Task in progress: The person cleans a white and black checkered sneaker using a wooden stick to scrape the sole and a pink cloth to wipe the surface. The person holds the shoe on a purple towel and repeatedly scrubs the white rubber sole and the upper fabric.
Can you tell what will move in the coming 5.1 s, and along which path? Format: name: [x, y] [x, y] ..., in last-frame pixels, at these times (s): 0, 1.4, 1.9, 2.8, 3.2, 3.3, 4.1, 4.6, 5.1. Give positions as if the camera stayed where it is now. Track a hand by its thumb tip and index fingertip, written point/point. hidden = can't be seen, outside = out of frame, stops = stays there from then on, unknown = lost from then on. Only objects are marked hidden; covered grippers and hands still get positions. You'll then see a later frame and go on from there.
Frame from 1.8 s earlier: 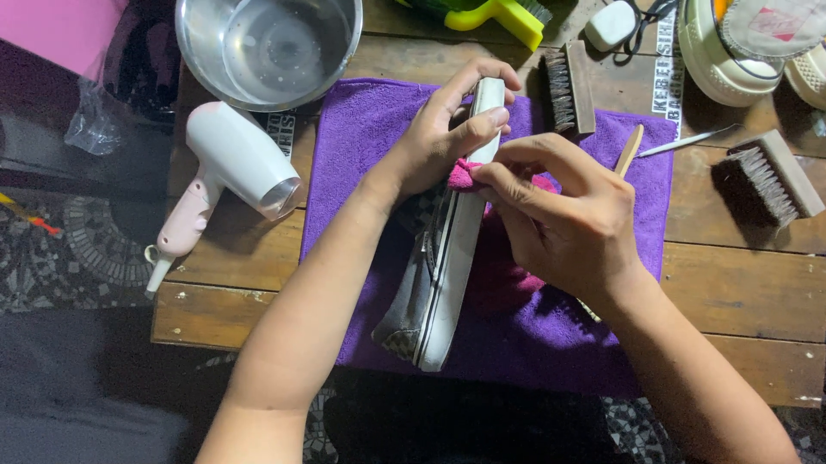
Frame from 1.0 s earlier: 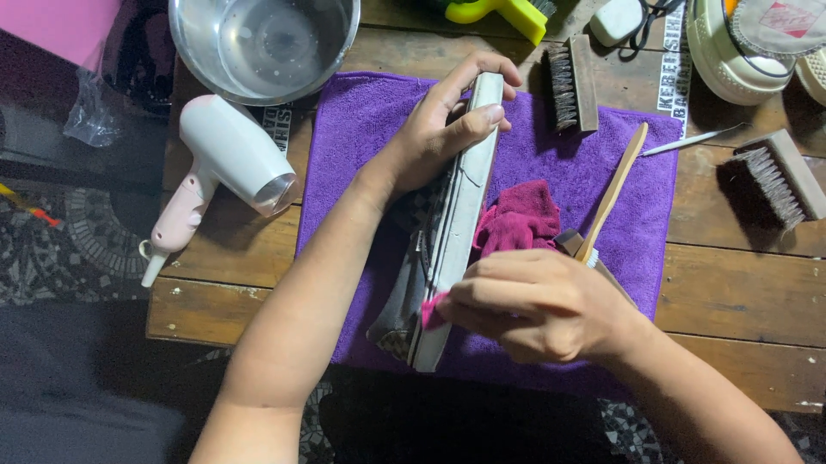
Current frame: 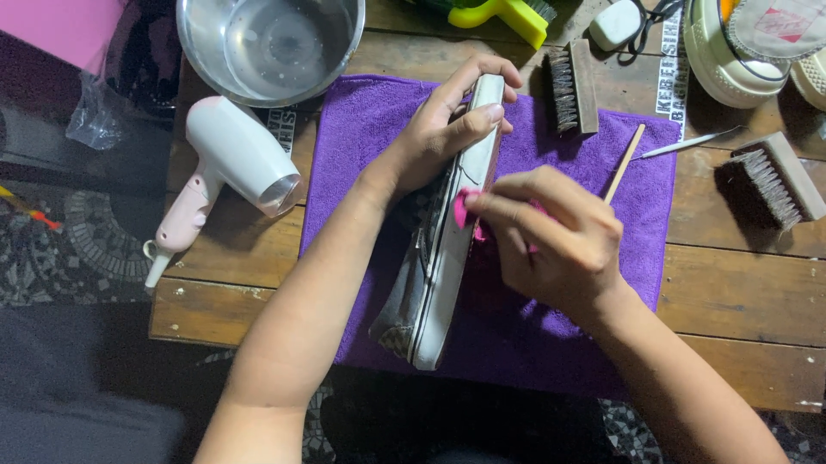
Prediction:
black and white checkered sneaker: [445, 232] [438, 222] [440, 223] [432, 223] [439, 223] stops
pink cloth: [488, 238] [509, 236] [512, 234] [513, 215] [514, 214] [514, 218] [508, 221] [507, 224] [507, 234]
left hand: [499, 117]/[517, 87] [467, 106]/[504, 84] [469, 108]/[504, 87] [468, 107]/[500, 83] [472, 107]/[504, 86] [470, 108]/[505, 86] [475, 107]/[506, 89] stops
right hand: [489, 203]/[472, 205] [464, 231]/[461, 227] [466, 234]/[465, 236] [450, 242]/[450, 241] [466, 241]/[470, 245] [464, 253]/[462, 254] [471, 193]/[474, 192] [476, 189]/[479, 190] [479, 178]/[480, 181]

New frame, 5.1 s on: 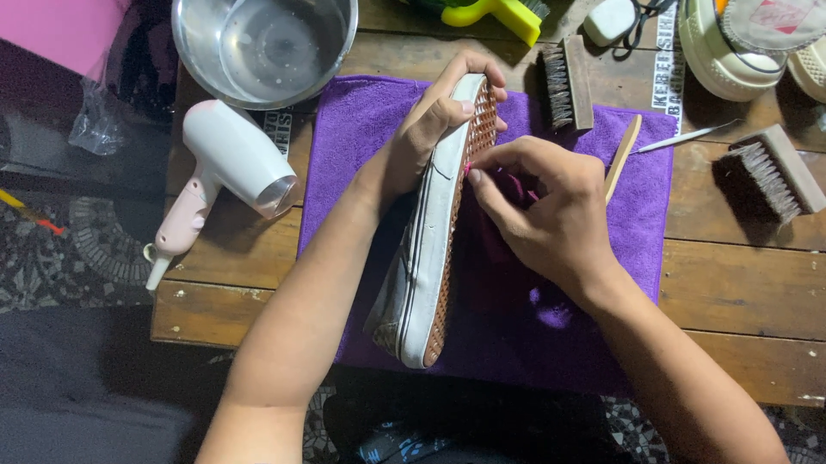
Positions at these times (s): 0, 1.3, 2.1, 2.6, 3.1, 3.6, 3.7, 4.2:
pink cloth: [501, 232] [508, 220] [508, 218] [510, 218] [511, 221] [509, 231] stops
left hand: [469, 109]/[499, 87] [473, 111]/[519, 71] stops
right hand: [472, 177]/[473, 180] [493, 107]/[502, 98] [493, 140]/[482, 118] [530, 146]/[505, 139] [502, 137]/[500, 125] [496, 140]/[483, 130] [494, 135]/[478, 127] [491, 133]/[483, 127]

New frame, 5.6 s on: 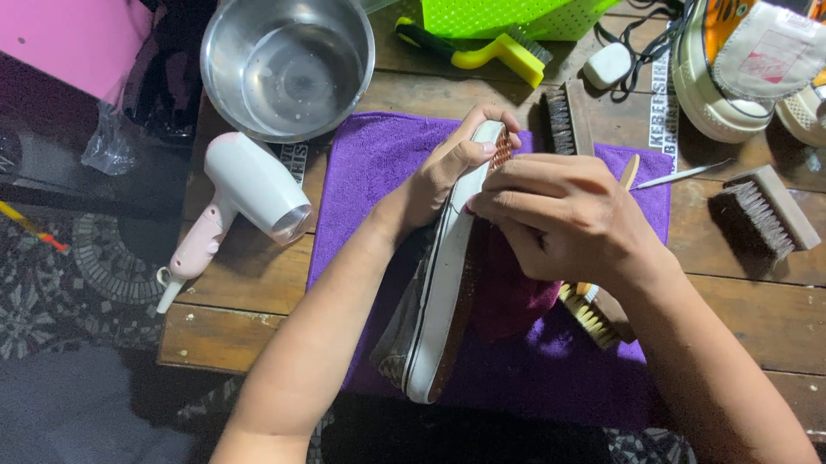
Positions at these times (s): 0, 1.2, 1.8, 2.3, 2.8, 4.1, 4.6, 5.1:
pink cloth: [511, 294] [532, 271] [550, 252] [550, 252] [550, 252] [550, 252] [550, 252] [544, 246]
wooden toothbrush: [625, 180] [625, 180] [625, 180] [524, 241] [488, 332] [509, 292] [651, 265] [651, 265]
left hand: [491, 152]/[516, 131] [491, 151]/[516, 130] [508, 160]/[526, 137] [503, 156]/[522, 135] [500, 155]/[521, 133] [500, 160]/[520, 136] [505, 159]/[521, 136] [507, 156]/[523, 136]
right hand: [488, 194]/[476, 208] [564, 177]/[546, 197] [603, 222]/[587, 240] [524, 247]/[522, 224] [496, 324]/[499, 315] [531, 263]/[532, 266] [632, 173]/[641, 180] [578, 181]/[583, 168]

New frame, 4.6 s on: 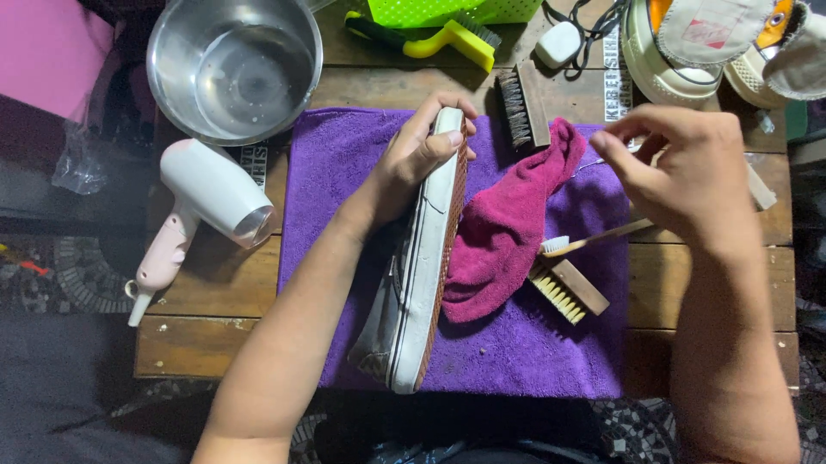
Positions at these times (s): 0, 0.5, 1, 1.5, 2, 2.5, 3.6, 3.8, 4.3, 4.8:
pink cloth: [503, 229] [494, 218] [446, 248] [456, 237] [455, 255] [478, 234] [470, 262] [470, 272] stops
right hand: [589, 146]/[599, 153] [527, 157]/[531, 143] [426, 252]/[419, 244] [451, 301]/[431, 297] [425, 225]/[418, 214] [425, 292]/[422, 283] [431, 209]/[477, 235] [434, 216]/[477, 239] [434, 212]/[475, 241] [437, 210]/[478, 232]

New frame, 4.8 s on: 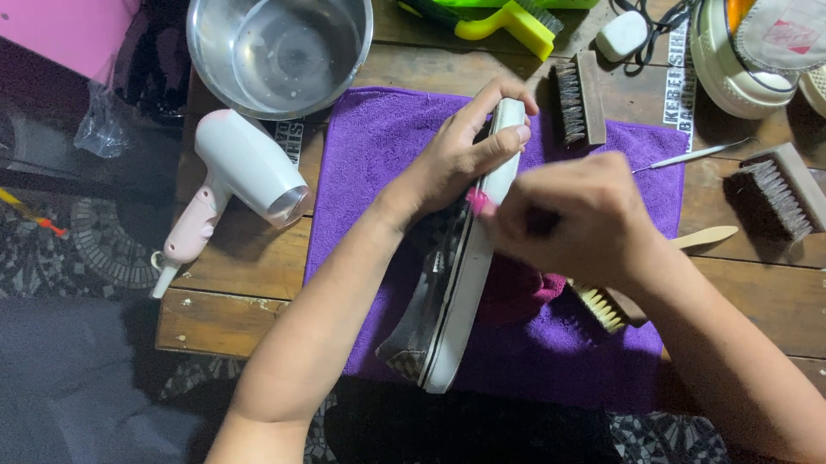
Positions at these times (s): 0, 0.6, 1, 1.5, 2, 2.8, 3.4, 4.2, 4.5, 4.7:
black and white checkered sneaker: [458, 254] [457, 253] [458, 257] [455, 273] [457, 274] [457, 276] [457, 274] [444, 273] stops
pink cloth: [516, 277] [516, 276] [546, 208] [534, 248] [527, 254] [526, 253] [526, 255] [526, 252] [526, 251] [527, 259]
left hand: [523, 133]/[531, 115] [521, 134]/[531, 114] [528, 135]/[522, 124] [527, 143]/[515, 143] [526, 144]/[511, 141] [525, 146]/[517, 141] stops
right hand: [486, 206]/[530, 234] [485, 199]/[531, 231] [554, 127]/[559, 105] [513, 215]/[516, 216] [497, 201]/[511, 201] [495, 191]/[517, 205] [494, 204]/[512, 214] [492, 188]/[520, 196] stops

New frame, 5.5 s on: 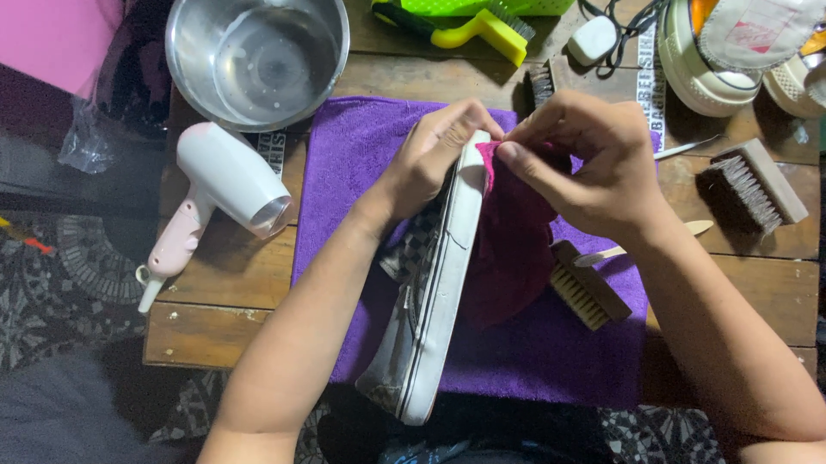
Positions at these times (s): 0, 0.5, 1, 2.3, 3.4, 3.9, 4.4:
black and white checkered sneaker: [431, 278] [445, 282] [442, 281] [444, 297] [443, 304] [450, 304] [449, 306]
pink cloth: [510, 232] [532, 204] [520, 228] [530, 226] [529, 224] [553, 210] [549, 211]
left hand: [477, 117]/[496, 148] [479, 119]/[509, 157] [478, 110]/[479, 154] [525, 239]/[548, 160] [533, 257]/[563, 164] [534, 258]/[565, 159] [530, 262]/[561, 160]
right hand: [500, 146]/[517, 153] [535, 88]/[550, 91] [511, 148]/[493, 118] [541, 190]/[536, 186] [537, 207]/[532, 215] [537, 201]/[534, 205] [541, 204]/[532, 196]

